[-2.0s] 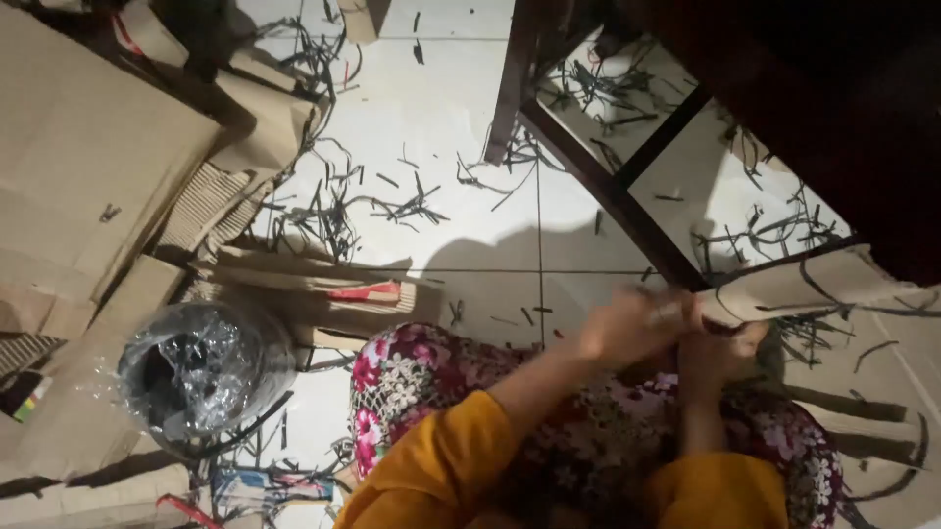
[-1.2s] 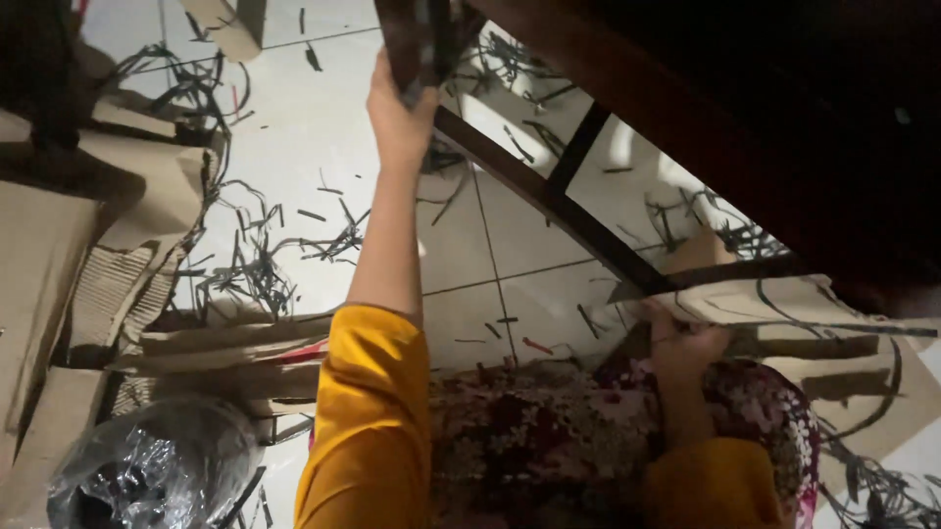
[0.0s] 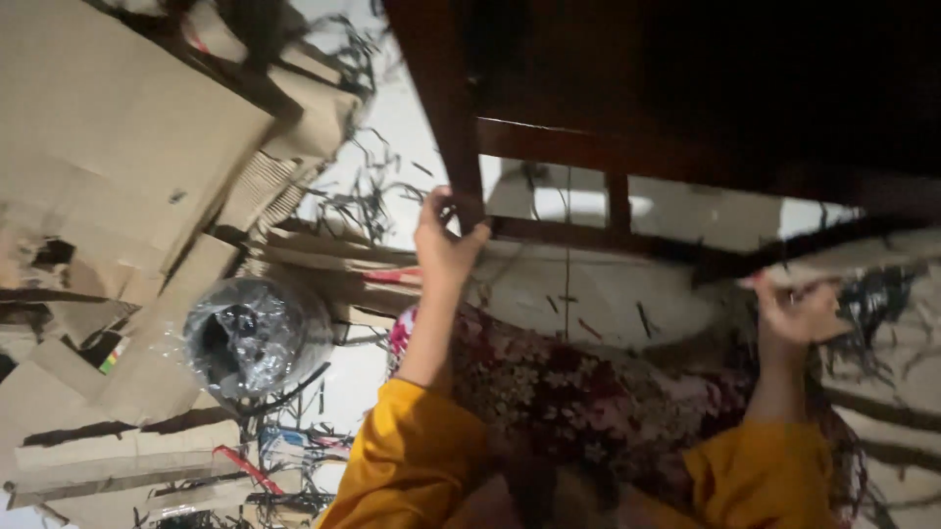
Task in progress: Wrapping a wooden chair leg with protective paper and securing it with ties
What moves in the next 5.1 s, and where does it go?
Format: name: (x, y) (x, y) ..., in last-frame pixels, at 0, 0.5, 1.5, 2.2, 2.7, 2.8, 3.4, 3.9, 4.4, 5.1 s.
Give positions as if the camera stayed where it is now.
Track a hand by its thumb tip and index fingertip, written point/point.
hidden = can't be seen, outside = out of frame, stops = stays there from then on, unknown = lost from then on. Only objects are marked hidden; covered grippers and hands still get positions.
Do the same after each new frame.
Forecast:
dark wooden chair: (662, 110) (734, 114) stops
brown cardboard wrapping strip: (797, 296) (797, 296) (702, 355) (588, 264) (682, 249) (668, 241) (642, 229) (645, 230) (634, 240) (611, 241)
black plastic tie strip: hidden hidden hidden hidden hidden hidden hidden (606, 281) (629, 235) (582, 276)
left hand: (481, 229)/(448, 190) (531, 327)/(518, 272) (661, 407)/(670, 314) (591, 259)/(595, 232) (609, 277)/(607, 253) (610, 268)/(606, 241) (572, 259)/(583, 207) (556, 243)/(591, 217) (558, 250)/(596, 220) (592, 283)/(590, 254)
right hand: (771, 273)/(796, 278) (639, 339)/(642, 333) (735, 348)/(734, 319) (665, 301)/(676, 290) (602, 291)/(600, 298) (613, 278)/(597, 307) (592, 254)/(591, 265) (618, 280)/(611, 293) (663, 232)/(666, 224) (571, 245)/(574, 245)

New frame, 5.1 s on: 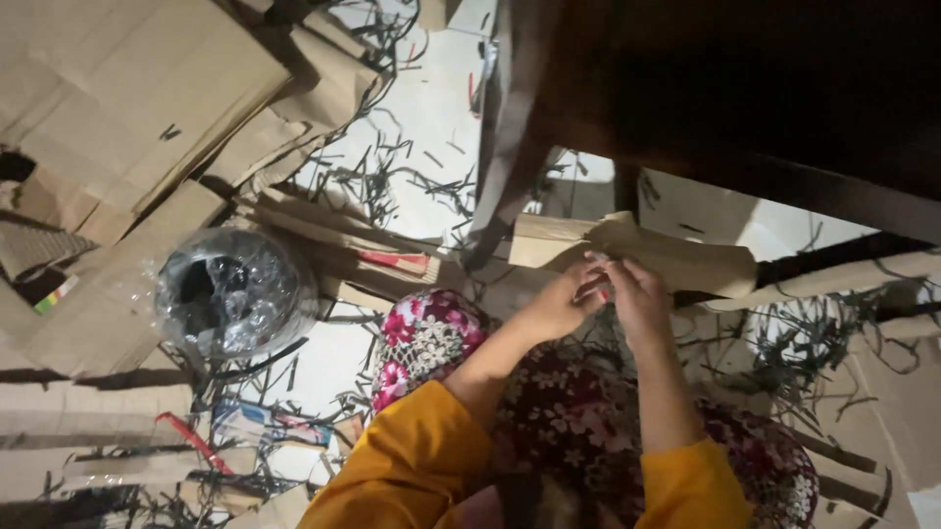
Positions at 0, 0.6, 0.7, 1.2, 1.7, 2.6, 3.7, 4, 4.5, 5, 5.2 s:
black plastic tie strip: (601, 287) (563, 304) (565, 308) (639, 348) (616, 278) (566, 255) (550, 264) hidden hidden hidden hidden
left hand: (611, 294)/(608, 268) (583, 257)/(592, 250) (579, 251)/(589, 249) (593, 325)/(594, 320) (611, 299)/(615, 279) (552, 302)/(552, 311) (537, 299)/(512, 262) (539, 299)/(512, 264) (542, 321)/(532, 308) (554, 291)/(553, 284) (547, 287)/(546, 285)
right hand: (599, 255)/(596, 257) (553, 342)/(538, 329) (550, 367)/(558, 354) (698, 386)/(705, 377) (633, 290)/(634, 291) (552, 228)/(574, 235) (538, 198)/(556, 231) (541, 210)/(559, 236) (540, 201)/(555, 238) (547, 205)/(566, 246) (546, 225)/(558, 232)

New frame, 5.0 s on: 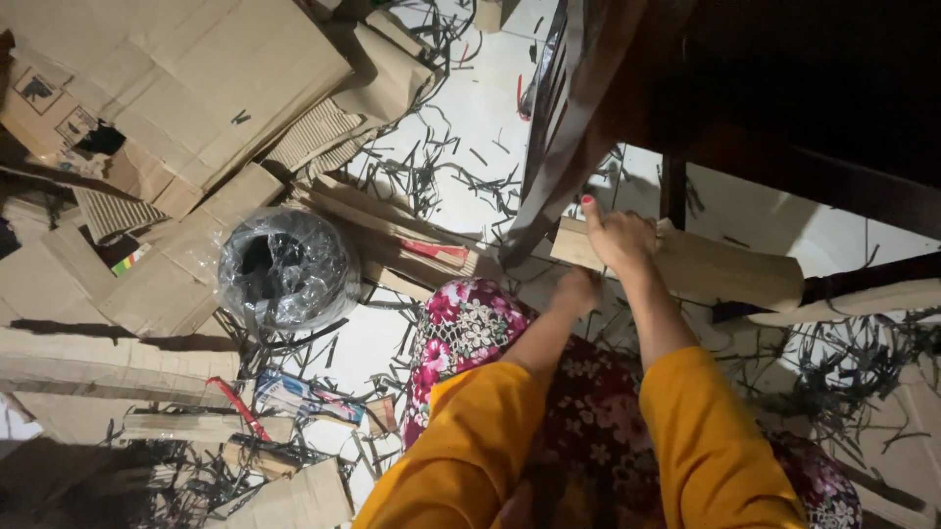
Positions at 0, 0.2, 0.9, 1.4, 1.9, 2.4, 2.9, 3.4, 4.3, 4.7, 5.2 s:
black plastic tie strip: hidden hidden (596, 269) (586, 237) (578, 240) (577, 240) (574, 240) (587, 244) (590, 235) (596, 229) (602, 227)
left hand: (586, 289)/(585, 282) (581, 283)/(579, 281) (585, 268)/(591, 260) (572, 244)/(581, 238) (573, 240)/(569, 243) (576, 241)/(570, 236) (578, 250)/(562, 233) (593, 255)/(583, 241) (598, 280)/(600, 277) (596, 245)/(599, 235) (602, 231)/(592, 223)
right hand: (589, 200)/(604, 243) (587, 220)/(596, 229) (611, 267)/(595, 246) (604, 239)/(603, 237) (584, 237)/(583, 241) (583, 233)/(584, 233) (591, 235)/(582, 241) (598, 240)/(595, 245) (588, 209)/(593, 212) (596, 205)/(597, 203) (612, 208)/(612, 211)

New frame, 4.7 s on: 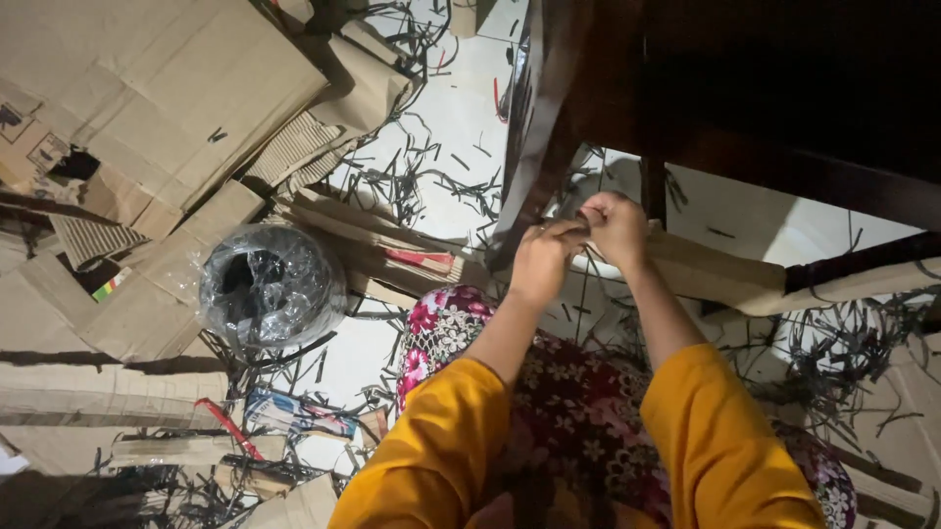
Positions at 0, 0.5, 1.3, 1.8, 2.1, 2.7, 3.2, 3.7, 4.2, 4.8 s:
left hand: (583, 252)/(587, 242) (588, 238)/(578, 231) (580, 243)/(578, 244) (576, 236)/(575, 238) (577, 233)/(574, 249) (581, 254)/(573, 252) (568, 248)/(562, 238) (579, 249)/(577, 247) (584, 254)/(564, 279) (592, 256)/(580, 261)
right hand: (583, 211)/(583, 209) (598, 214)/(598, 216) (588, 210)/(582, 202) (595, 229)/(595, 228) (588, 223)/(587, 208) (578, 236)/(582, 228) (583, 239)/(577, 243) (582, 238)/(576, 240) (589, 240)/(583, 235) (589, 242)/(584, 236)

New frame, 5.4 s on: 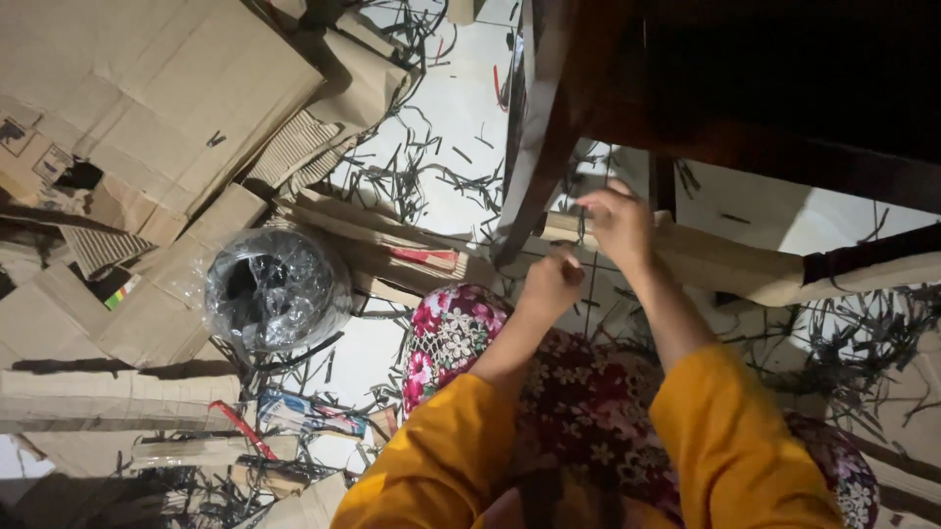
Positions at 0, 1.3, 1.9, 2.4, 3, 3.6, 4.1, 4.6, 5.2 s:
black-handled scissors: hidden (636, 332) (659, 338) (575, 322) (618, 331) (609, 322) hidden hidden hidden
left hand: (576, 272)/(576, 268) (597, 263)/(593, 278) (589, 263)/(593, 267) (573, 256)/(580, 256) (558, 256)/(562, 273) (559, 319)/(556, 322) (606, 335)/(597, 336) (613, 389)/(602, 394) (604, 407)/(598, 406)
right hand: (594, 205)/(579, 206) (651, 341)/(648, 342) (650, 366)/(654, 324) (587, 369)/(565, 367) (644, 379)/(624, 380) (647, 346)/(634, 367) (592, 362)/(592, 365) (601, 384)/(622, 394) (630, 363)/(631, 372)

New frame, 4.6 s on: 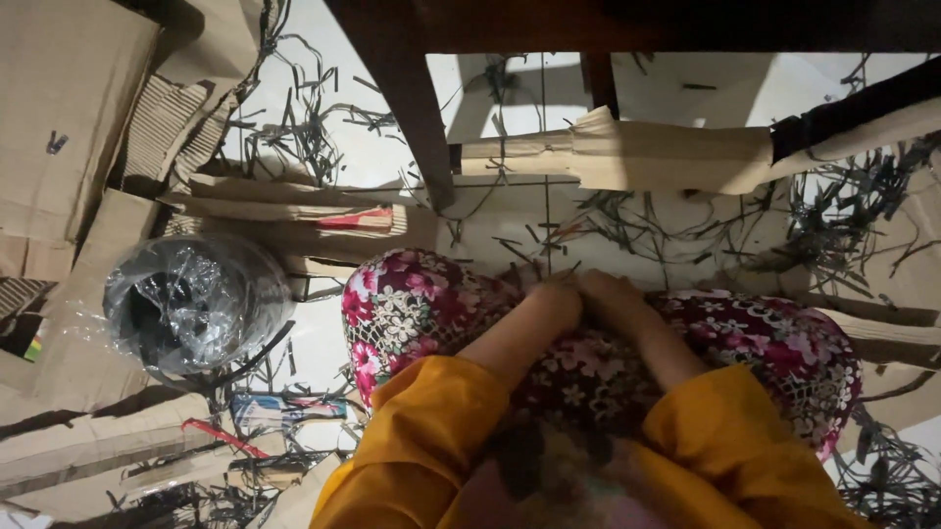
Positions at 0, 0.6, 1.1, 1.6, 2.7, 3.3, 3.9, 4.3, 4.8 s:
black plastic tie strip: hidden hidden hidden (561, 242) (574, 190) (575, 196) (574, 195) (581, 194) (572, 158)
left hand: (583, 297)/(574, 305) (578, 315)/(573, 314) (570, 312)/(561, 301) (577, 289)/(556, 278) (575, 198)/(577, 197) (571, 217)/(577, 210) (564, 214)/(568, 213) (580, 204)/(540, 178) (590, 186)/(586, 201)
right hand: (565, 300)/(588, 305) (591, 273)/(594, 281) (501, 227)/(504, 241) (556, 252)/(563, 248) (585, 144)/(589, 139) (558, 150)/(551, 139) (544, 187)/(557, 121) (547, 189)/(564, 137) (538, 179)/(546, 126)

